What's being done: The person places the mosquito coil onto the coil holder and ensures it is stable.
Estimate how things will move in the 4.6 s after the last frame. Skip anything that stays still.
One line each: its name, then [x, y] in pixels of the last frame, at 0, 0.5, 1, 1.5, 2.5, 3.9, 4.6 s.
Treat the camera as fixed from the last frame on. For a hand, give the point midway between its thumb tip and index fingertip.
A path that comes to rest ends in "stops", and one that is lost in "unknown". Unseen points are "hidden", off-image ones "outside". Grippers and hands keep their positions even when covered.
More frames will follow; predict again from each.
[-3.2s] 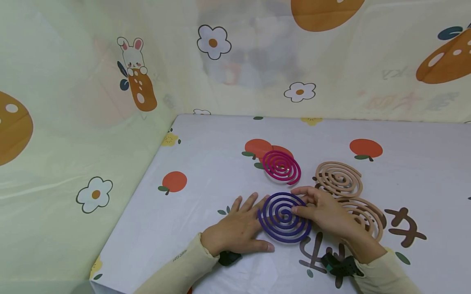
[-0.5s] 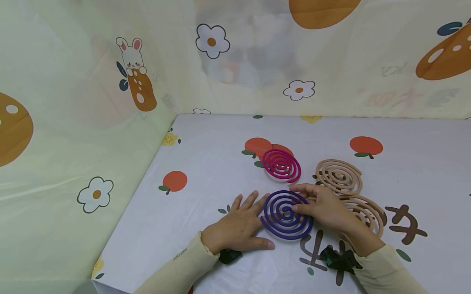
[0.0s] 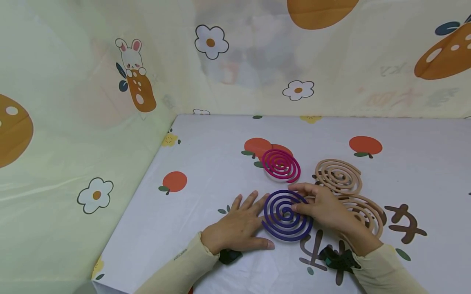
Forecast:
right hand: [294, 196] [294, 195] [293, 197] [293, 196] [291, 196] [291, 196] [286, 191]

